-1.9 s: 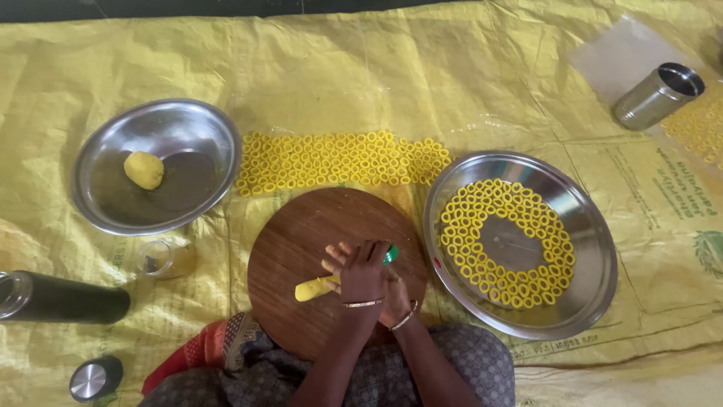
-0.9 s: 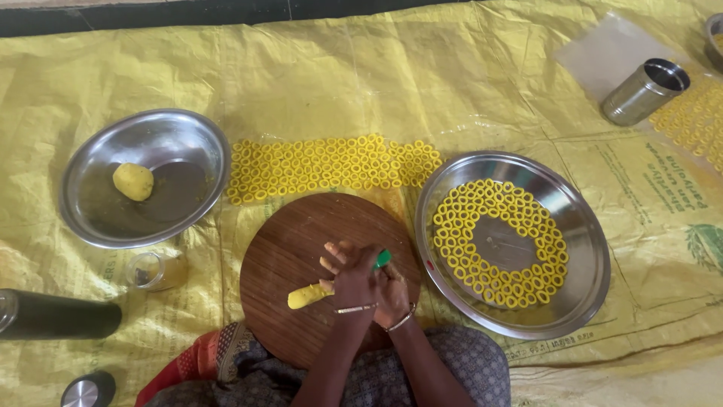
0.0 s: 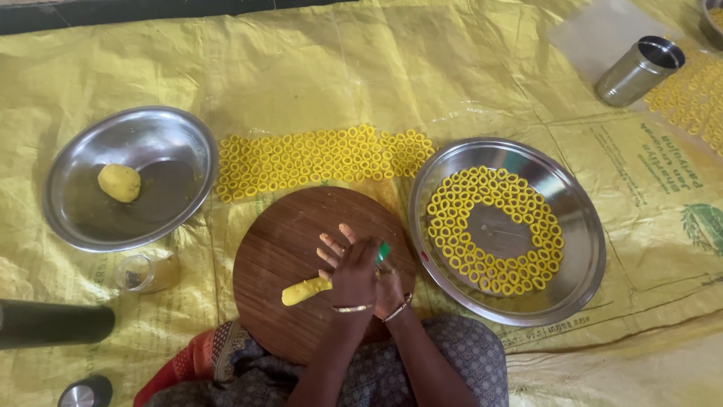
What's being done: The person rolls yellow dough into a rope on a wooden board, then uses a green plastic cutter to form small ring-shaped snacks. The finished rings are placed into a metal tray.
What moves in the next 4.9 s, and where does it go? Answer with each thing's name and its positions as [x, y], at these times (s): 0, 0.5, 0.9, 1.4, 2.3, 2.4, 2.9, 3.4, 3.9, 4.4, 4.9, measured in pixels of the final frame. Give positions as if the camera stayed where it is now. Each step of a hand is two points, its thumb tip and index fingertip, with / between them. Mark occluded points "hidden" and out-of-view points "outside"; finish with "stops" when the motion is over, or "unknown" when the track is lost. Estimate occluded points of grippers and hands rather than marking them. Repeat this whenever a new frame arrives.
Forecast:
green plastic lid: [382, 251] [383, 276] [398, 278] [389, 261] [392, 293] [381, 294] [380, 274] [379, 253] [376, 263] [371, 285] [387, 299]
left hand: [375, 254]/[377, 237] [373, 278]/[381, 260] [394, 287]/[393, 262] [383, 265]/[383, 250] [379, 303]/[387, 287] [365, 299]/[379, 288] [401, 296]/[406, 284] [373, 267]/[382, 239] [367, 281]/[377, 246] [364, 294]/[376, 274] [377, 299]/[388, 284]
right hand: [382, 250]/[355, 236] [392, 232]/[354, 216] [396, 233]/[363, 216] [379, 245]/[353, 226] [384, 236]/[353, 223] [387, 235]/[357, 223] [370, 246]/[350, 227] [412, 246]/[352, 240] [399, 235]/[353, 227] stops

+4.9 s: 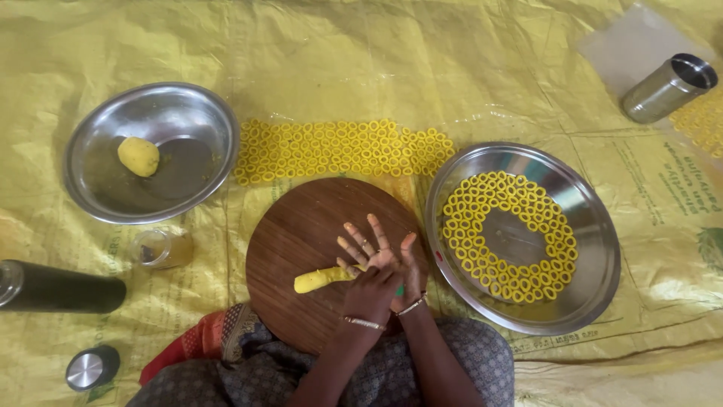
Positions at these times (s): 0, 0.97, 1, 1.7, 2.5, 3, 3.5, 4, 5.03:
green plastic lid: [400, 291] [336, 253] [327, 249] [308, 254] [270, 277] stops
left hand: [387, 290]/[400, 277] [327, 271]/[343, 250] [317, 267]/[334, 240] [310, 248]/[302, 237] [274, 276]/[257, 257] [419, 307]/[412, 269] [380, 244]/[356, 212] [395, 246]/[369, 214] [351, 215]/[322, 198]
right hand: [417, 234]/[369, 215] [405, 235]/[350, 228] [405, 235]/[349, 229] [363, 254]/[356, 249] [371, 248]/[373, 242] [416, 234]/[379, 215] [392, 245]/[359, 240] [394, 231]/[368, 215] [383, 242]/[348, 237]

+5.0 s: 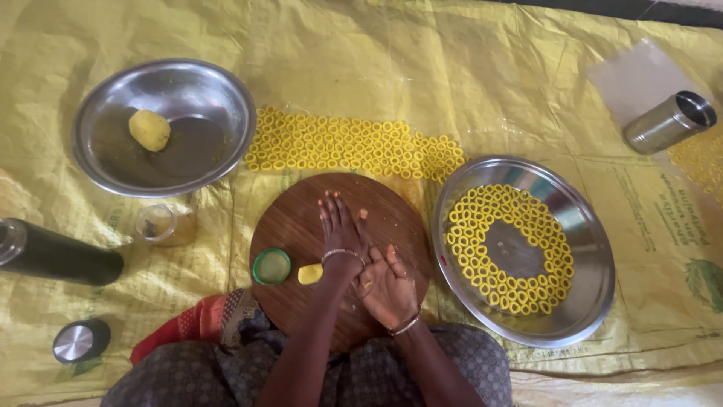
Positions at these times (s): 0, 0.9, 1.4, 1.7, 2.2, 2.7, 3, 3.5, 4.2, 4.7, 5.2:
left hand: [362, 216]/[333, 196] [358, 218]/[332, 199] [355, 250]/[361, 248] [353, 251]/[359, 250] [357, 252]/[352, 256] [356, 252]/[348, 259] [352, 252]/[351, 256] [355, 252]/[354, 248] [362, 255]/[359, 241] [351, 246]/[352, 243] [360, 254]/[359, 252]
right hand: [393, 246]/[358, 237] [388, 245]/[357, 236] [387, 238]/[368, 223] [390, 241]/[377, 235] [377, 247]/[371, 230] [392, 237]/[372, 221] [400, 233]/[372, 219] [403, 231]/[371, 218] [407, 234]/[369, 216] [411, 235]/[372, 217] [413, 232]/[371, 213]

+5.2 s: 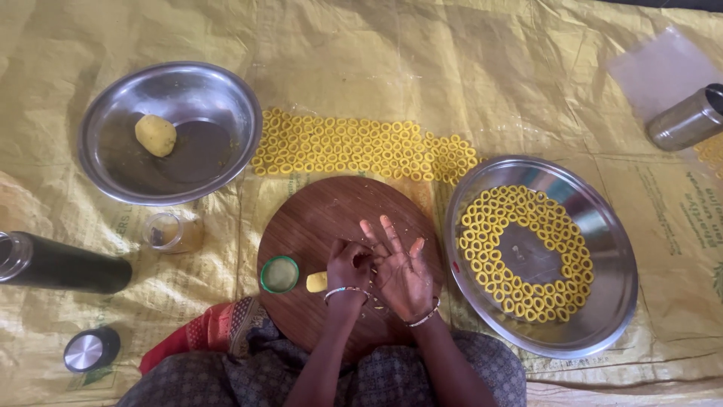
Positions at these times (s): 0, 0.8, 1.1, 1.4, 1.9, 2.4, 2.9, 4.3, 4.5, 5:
left hand: [370, 257]/[369, 255] [362, 250]/[365, 247] [352, 251]/[348, 254] [348, 256]/[349, 253] [404, 273]/[391, 245] [360, 221]/[335, 201] [351, 238]/[356, 234] [355, 244]/[354, 245] [346, 243]/[345, 250] [360, 249]/[361, 242]
right hand: [426, 237]/[381, 215] [425, 240]/[384, 219] [391, 242]/[385, 234] [403, 237]/[384, 230] [404, 264]/[398, 221] [398, 254]/[371, 247] [385, 240]/[381, 252] [389, 240]/[374, 236] [385, 247]/[375, 230] [391, 242]/[383, 244]

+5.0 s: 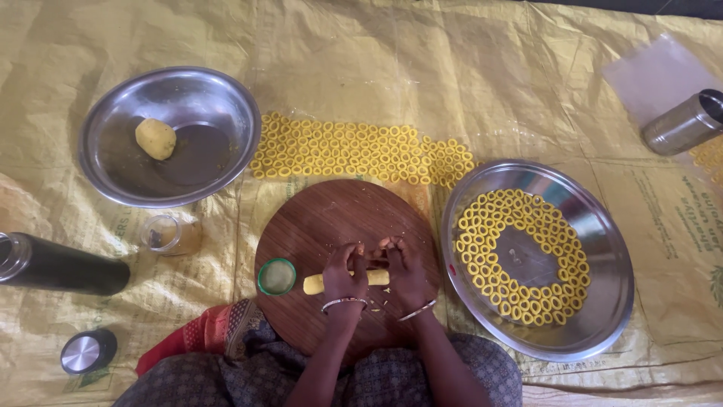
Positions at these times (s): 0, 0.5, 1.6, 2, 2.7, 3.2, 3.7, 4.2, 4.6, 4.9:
left hand: [358, 252]/[359, 246] [355, 254]/[356, 250] [402, 279]/[377, 249] [368, 224]/[343, 206] [396, 265]/[374, 235] [367, 244]/[364, 229] [349, 227]/[357, 233] [352, 244]/[350, 231] [345, 246]/[347, 239] [350, 240]/[361, 242]
right hand: [389, 245]/[381, 248] [376, 256]/[372, 248] [402, 234]/[367, 222] [395, 254]/[365, 247] [409, 244]/[371, 231] [400, 249]/[367, 242] [390, 254]/[356, 243] [401, 246]/[366, 230] [404, 252]/[376, 226] [415, 242]/[380, 225]

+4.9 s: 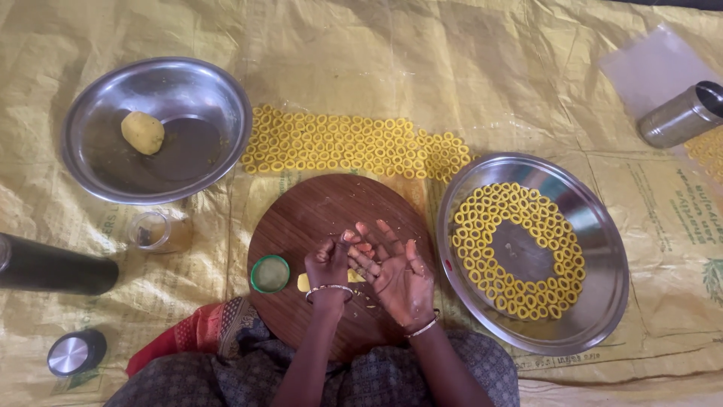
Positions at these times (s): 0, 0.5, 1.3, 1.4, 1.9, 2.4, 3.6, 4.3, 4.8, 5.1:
left hand: [347, 236]/[358, 239] [367, 248]/[371, 229] [336, 227]/[347, 236] [337, 232]/[342, 227] [349, 238]/[352, 228] [344, 241]/[351, 231] [350, 242]/[353, 245] [401, 280]/[379, 254] [405, 288]/[379, 261] [380, 252]/[347, 232]
right hand: [413, 238]/[377, 221] [423, 236]/[387, 224] [418, 237]/[380, 222] [423, 237]/[386, 222] [428, 232]/[392, 220] [430, 231]/[397, 218] [432, 235]/[397, 213] [436, 232]/[405, 210] [416, 233]/[387, 215] [410, 247]/[372, 233]

